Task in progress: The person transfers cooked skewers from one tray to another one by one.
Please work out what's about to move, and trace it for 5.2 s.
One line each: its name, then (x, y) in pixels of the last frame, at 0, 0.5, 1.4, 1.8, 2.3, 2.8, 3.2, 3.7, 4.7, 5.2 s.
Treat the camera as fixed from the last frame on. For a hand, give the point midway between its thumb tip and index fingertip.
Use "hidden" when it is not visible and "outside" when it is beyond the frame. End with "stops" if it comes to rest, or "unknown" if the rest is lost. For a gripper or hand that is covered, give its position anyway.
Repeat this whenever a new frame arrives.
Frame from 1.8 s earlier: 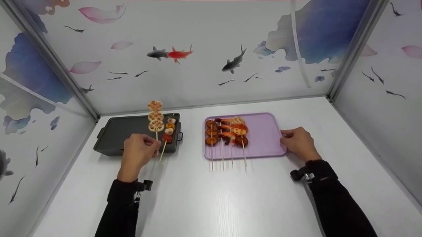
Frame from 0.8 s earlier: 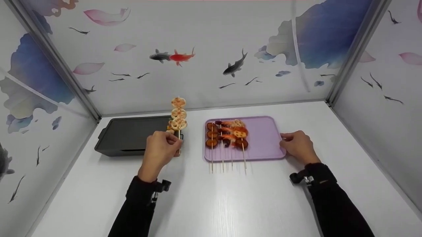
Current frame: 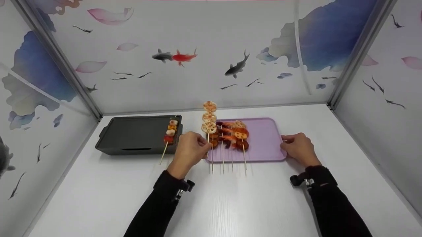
lotus root slice skewer: (209, 122) (224, 126) (244, 130) (247, 131) (250, 132) (252, 136) stops
left hand: (212, 147) (227, 149) (247, 153) (250, 153) (253, 155) (257, 158) (259, 157) (261, 159) (262, 149) (264, 146)

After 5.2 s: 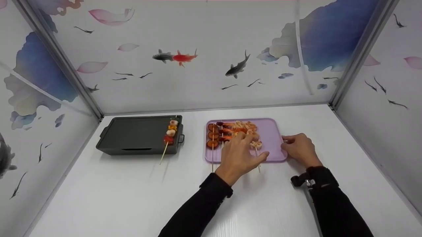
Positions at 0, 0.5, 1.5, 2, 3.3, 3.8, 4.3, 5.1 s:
left hand: (264, 147) (262, 144) (243, 144) (231, 143) (194, 143) (182, 143) (171, 147) (168, 152)

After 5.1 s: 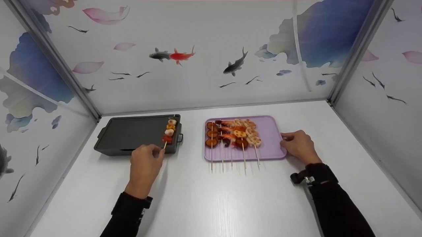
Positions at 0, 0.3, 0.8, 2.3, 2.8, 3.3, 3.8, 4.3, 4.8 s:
mixed vegetable skewer: (169, 132) (169, 132) (169, 133) (168, 131) (170, 131) (171, 130) (175, 130) (180, 129) (189, 127)
left hand: (167, 152) (168, 153) (169, 155) (171, 154) (172, 155) (175, 155) (178, 156) (184, 155) (193, 154)

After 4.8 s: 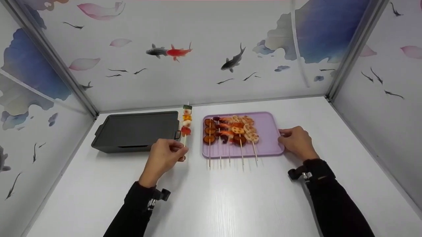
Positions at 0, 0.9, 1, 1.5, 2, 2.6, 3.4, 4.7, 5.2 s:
mixed vegetable skewer: (187, 124) (199, 122) (200, 122) (207, 122) (218, 122) (226, 122) (238, 123) (258, 125) (260, 125)
left hand: (190, 150) (201, 149) (203, 148) (211, 149) (221, 150) (229, 150) (243, 151) (265, 152) (267, 150)

